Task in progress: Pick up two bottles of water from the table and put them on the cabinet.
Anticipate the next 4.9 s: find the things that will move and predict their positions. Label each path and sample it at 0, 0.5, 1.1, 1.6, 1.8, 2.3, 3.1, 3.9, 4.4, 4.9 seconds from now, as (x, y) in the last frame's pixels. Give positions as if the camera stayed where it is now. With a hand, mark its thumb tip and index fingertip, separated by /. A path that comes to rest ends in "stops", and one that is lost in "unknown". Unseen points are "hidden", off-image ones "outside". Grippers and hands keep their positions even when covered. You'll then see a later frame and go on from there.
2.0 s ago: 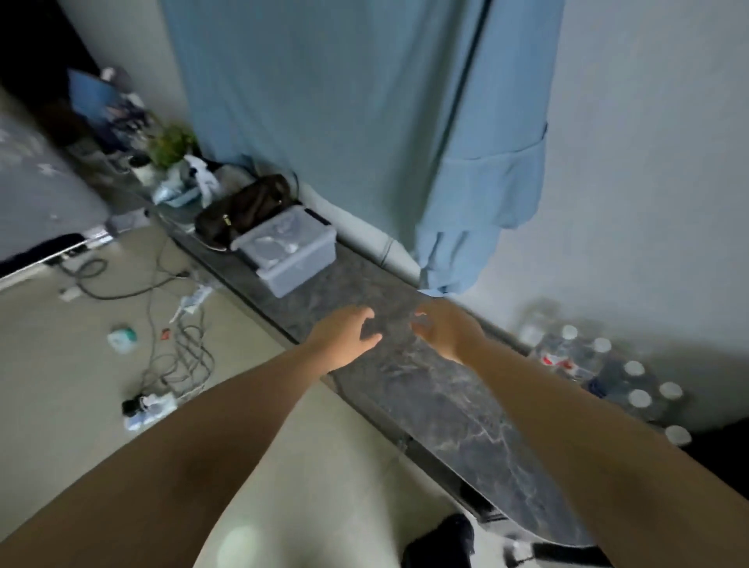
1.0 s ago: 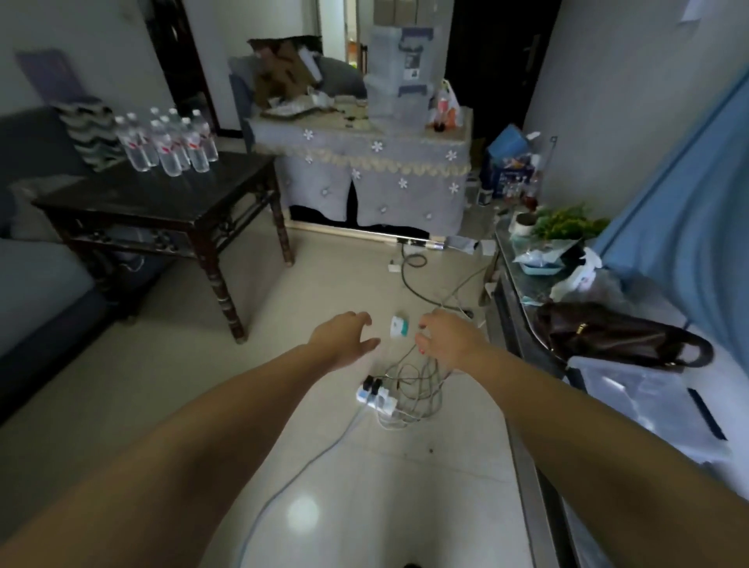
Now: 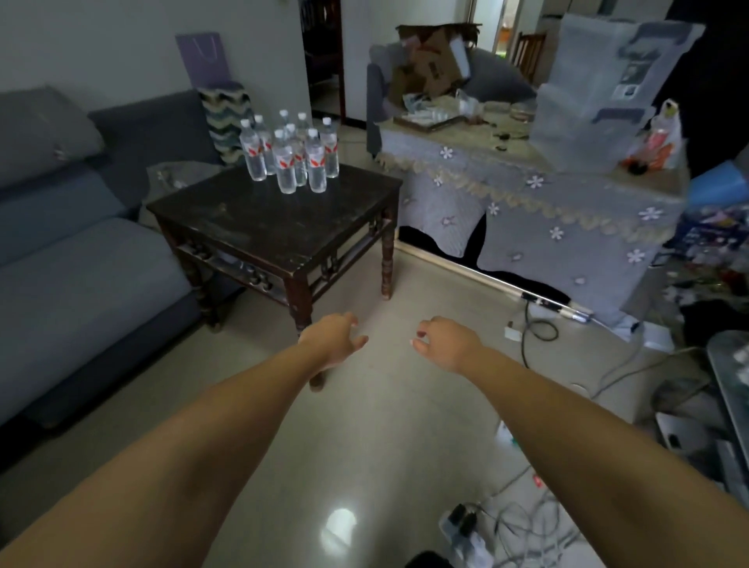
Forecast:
clear water bottle with red label: (284, 164) (284, 164) (284, 164) (284, 164) (285, 161) (286, 164) (316, 158) (434, 205) (527, 302) (525, 473)
clear water bottle with red label: (316, 163) (316, 163) (316, 163) (316, 163) (317, 162) (318, 167) (350, 157) (476, 227) (558, 362) (474, 565)
left hand: (365, 336)/(354, 323) (357, 229)/(348, 227) (317, 174)/(309, 176) (298, 171)/(285, 175) (299, 167)/(279, 167) (298, 167)/(282, 164) (326, 159)/(317, 159) (443, 214)/(442, 216) (528, 319)/(539, 319) (506, 492)/(539, 504)
right hand: (414, 337)/(421, 332) (393, 223)/(401, 230) (343, 168)/(349, 173) (323, 166)/(332, 159) (313, 167)/(325, 158) (311, 174)/(314, 169) (340, 164)/(354, 158) (456, 227)/(478, 233) (529, 344)/(561, 365) (466, 506)/outside

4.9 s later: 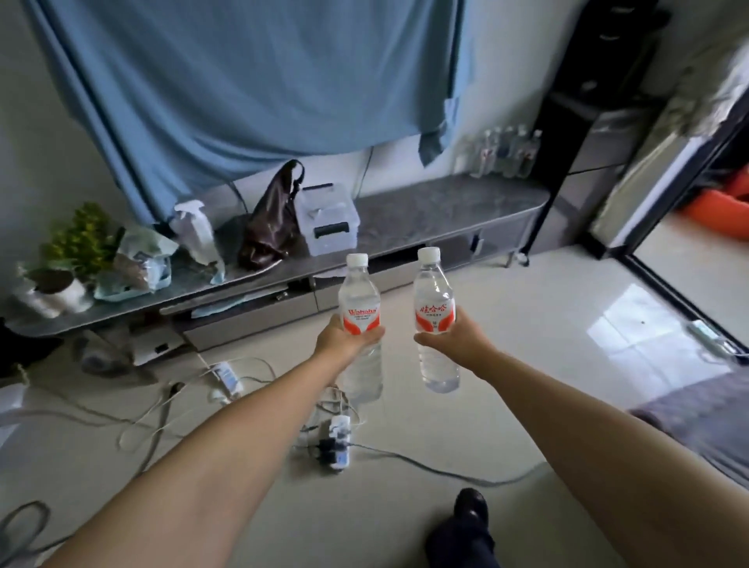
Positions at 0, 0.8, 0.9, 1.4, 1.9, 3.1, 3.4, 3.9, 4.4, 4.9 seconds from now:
clear water bottle with red label: (360, 326) (560, 249) (562, 240) (559, 174) (549, 145) (500, 156) (494, 160) stops
clear water bottle with red label: (435, 320) (623, 243) (623, 234) (603, 173) (588, 138) (517, 151) (508, 160) (505, 163) (512, 133) hidden
left hand: (384, 326)/(364, 319) (590, 249)/(561, 245) (589, 242)/(567, 237) (576, 176)/(566, 172) (565, 146)/(553, 146) (513, 153)/(499, 155) (503, 160)/(495, 154) (501, 160)/(496, 154) (505, 132)/(493, 135) (503, 117)/(488, 119)
right hand: (414, 340)/(428, 317) (604, 254)/(610, 242) (605, 245)/(609, 234) (588, 179)/(594, 173) (576, 142)/(579, 144) (509, 156)/(514, 153) (499, 161)/(504, 160) (501, 164)/(507, 164) (513, 134)/(516, 134) (513, 120)/(503, 119)

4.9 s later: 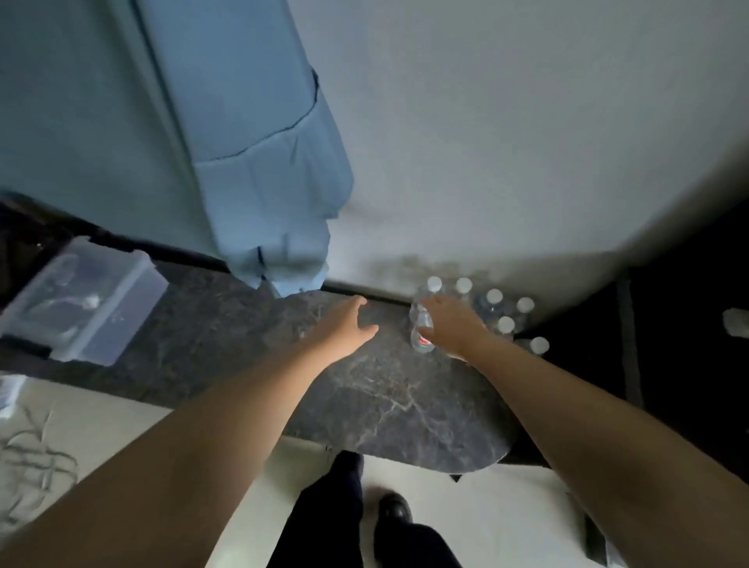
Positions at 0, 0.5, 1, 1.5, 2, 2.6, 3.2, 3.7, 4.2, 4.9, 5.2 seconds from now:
left hand: (377, 322)/(363, 296) (153, 459)/(126, 443) outside unknown
right hand: (419, 326)/(421, 302) (213, 399)/(209, 373) outside outside unknown

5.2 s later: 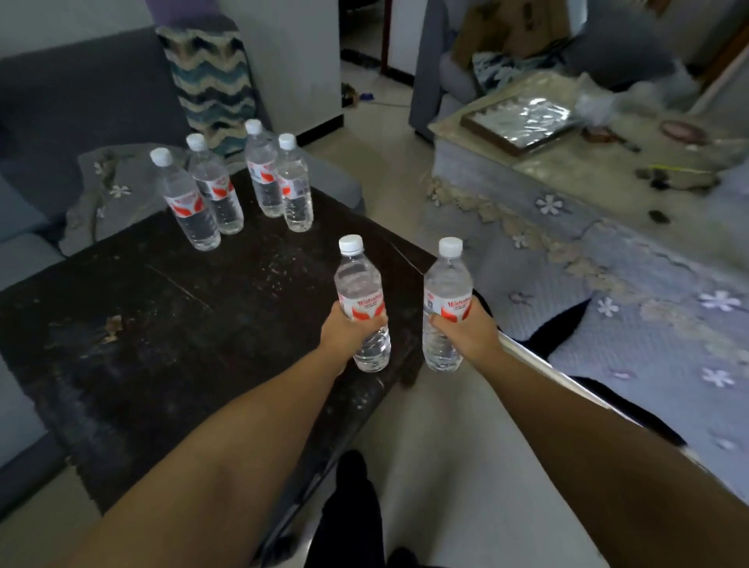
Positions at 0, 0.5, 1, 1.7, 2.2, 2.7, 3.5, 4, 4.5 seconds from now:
clear water bottle with red label: (363, 305) (506, 426) outside hidden hidden hidden hidden hidden hidden
clear water bottle with red label: (447, 306) (624, 497) outside hidden hidden hidden hidden hidden hidden
left hand: (391, 321)/(364, 306) (517, 476)/(509, 435) outside unknown
right hand: (429, 317)/(447, 303) (579, 494)/(620, 487) outside unknown

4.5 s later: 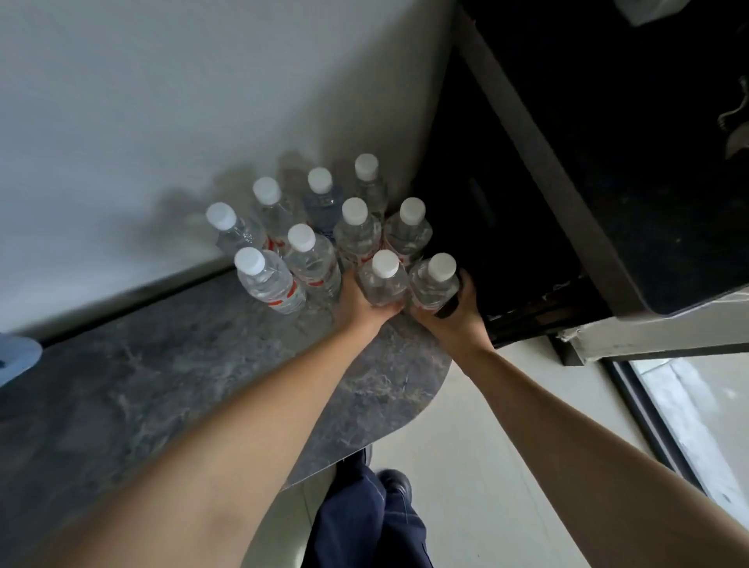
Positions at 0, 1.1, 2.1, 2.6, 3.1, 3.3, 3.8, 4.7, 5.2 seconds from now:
right hand: (408, 303)/(458, 264) outside unknown

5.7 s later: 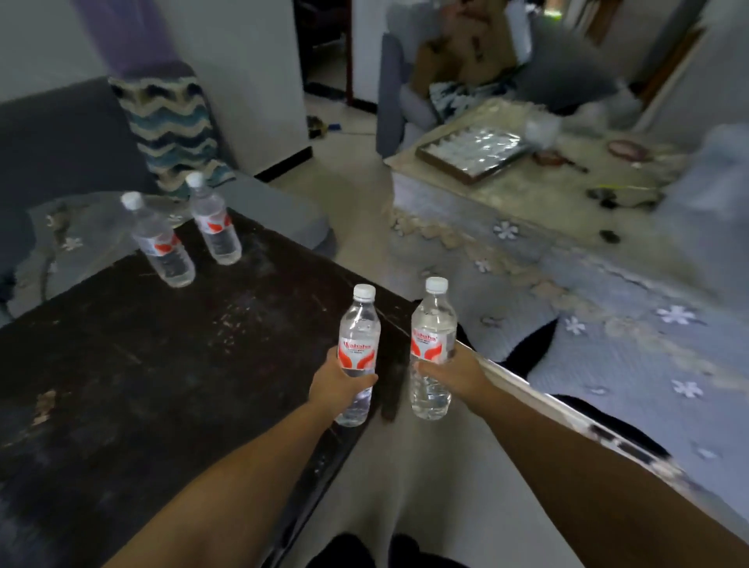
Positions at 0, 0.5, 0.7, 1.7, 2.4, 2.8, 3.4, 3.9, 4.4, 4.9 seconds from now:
clear water bottle with red label: (357, 355) (481, 465) outside hidden hidden hidden hidden hidden hidden hidden
clear water bottle with red label: (432, 349) (561, 547) outside hidden hidden hidden hidden hidden hidden hidden
left hand: (376, 378)/(350, 354) (478, 516)/(481, 475) outside unknown
right hand: (416, 369)/(423, 355) (516, 552)/(536, 529) outside unknown

